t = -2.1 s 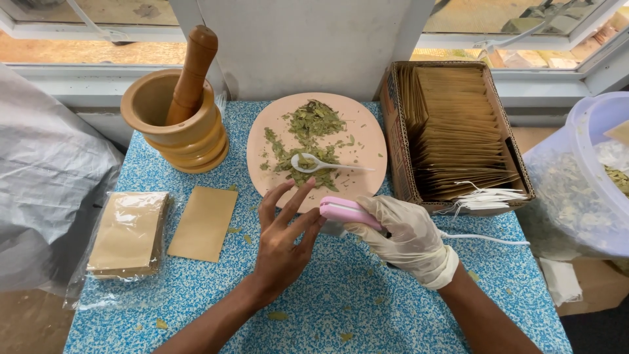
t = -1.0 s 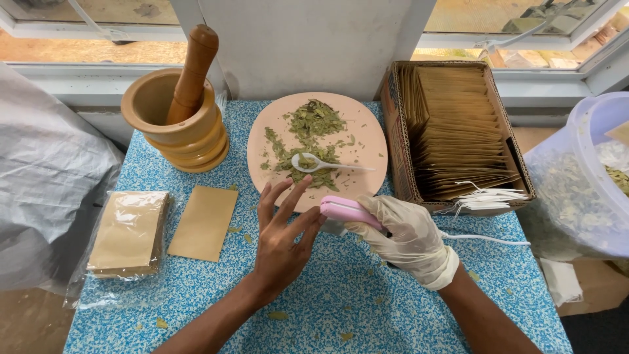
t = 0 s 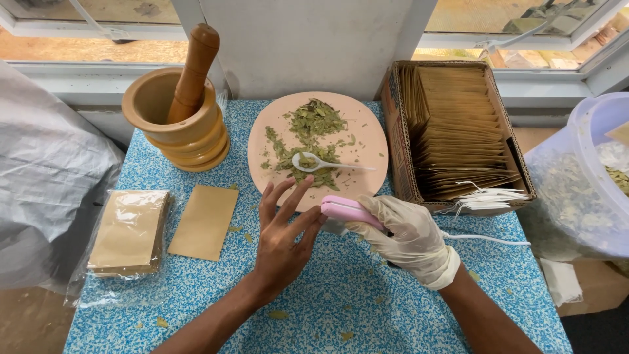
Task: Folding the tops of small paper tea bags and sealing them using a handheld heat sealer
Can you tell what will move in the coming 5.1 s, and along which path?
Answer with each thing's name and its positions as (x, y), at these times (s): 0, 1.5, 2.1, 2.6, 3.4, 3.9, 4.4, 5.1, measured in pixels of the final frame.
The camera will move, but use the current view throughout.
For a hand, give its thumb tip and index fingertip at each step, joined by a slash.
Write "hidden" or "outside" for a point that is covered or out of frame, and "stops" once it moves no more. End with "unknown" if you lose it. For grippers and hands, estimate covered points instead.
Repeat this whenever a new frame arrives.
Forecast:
pink handheld heat sealer: (368, 215) (445, 253) (479, 260) (495, 268) stops
small white tea bag: (334, 226) (328, 203) (328, 203) (326, 199) (321, 213) (321, 219) (325, 223) (247, 166)
left hand: (322, 215)/(323, 212) (316, 211)/(314, 199) (317, 211)/(315, 198) (311, 205)/(312, 204) (316, 215)/(325, 205) (305, 218)/(320, 213) (311, 218)/(320, 219) (257, 164)/(255, 167)
right hand: (353, 220)/(360, 197) (426, 268)/(444, 223) (452, 272)/(481, 220) (321, 208)/(328, 174) (303, 226)/(305, 216) (315, 217)/(316, 212) (318, 215)/(319, 209) (268, 220)/(270, 205)

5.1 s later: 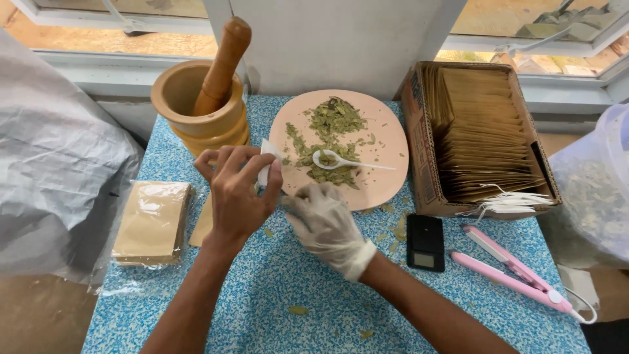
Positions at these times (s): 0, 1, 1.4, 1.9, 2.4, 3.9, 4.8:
small white tea bag: (268, 161) (245, 150) (243, 149) (243, 163) (322, 205) (316, 217) (327, 213)
brown paper sachet: (202, 226) (195, 228) (195, 228) (292, 232) (369, 251) (382, 226) (383, 241)
left hand: (279, 160)/(276, 163) (250, 150)/(249, 150) (247, 149)/(248, 150) (249, 153)/(252, 156) (331, 214)/(328, 214) (346, 217)/(333, 224) (348, 221)/(341, 215)
right hand: (283, 217)/(286, 202) (248, 188)/(259, 171) (245, 185)/(256, 176) (308, 192)/(314, 190) (369, 206)/(376, 214) (371, 205)/(373, 204) (363, 218)/(368, 216)

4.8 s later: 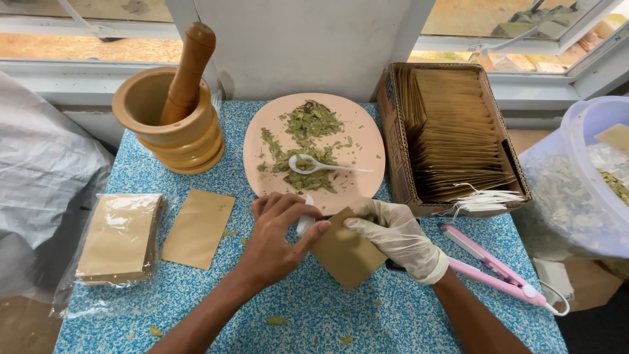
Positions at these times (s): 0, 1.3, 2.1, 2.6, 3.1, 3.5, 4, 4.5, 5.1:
small white tea bag: (306, 218) (300, 225) (300, 228) (298, 233) (305, 242) (305, 246) (305, 245) (318, 209) (325, 227)
brown paper sachet: (347, 250) (340, 244) (338, 244) (336, 254) (350, 264) (346, 268) (342, 273) (318, 247) (314, 257)
left hand: (326, 226)/(320, 220) (321, 224)/(318, 230) (325, 225)/(320, 234) (327, 227)/(321, 236) (337, 249)/(329, 249) (337, 255)/(330, 254) (337, 256)/(330, 256) (319, 234)/(318, 231) (327, 242)/(326, 246)
right hand: (343, 222)/(348, 219) (342, 222)/(344, 227) (342, 220)/(337, 198) (334, 232)/(324, 212) (329, 231)/(351, 240) (337, 240)/(353, 239) (339, 243)/(343, 244) (346, 228)/(349, 225) (342, 241)/(342, 244)

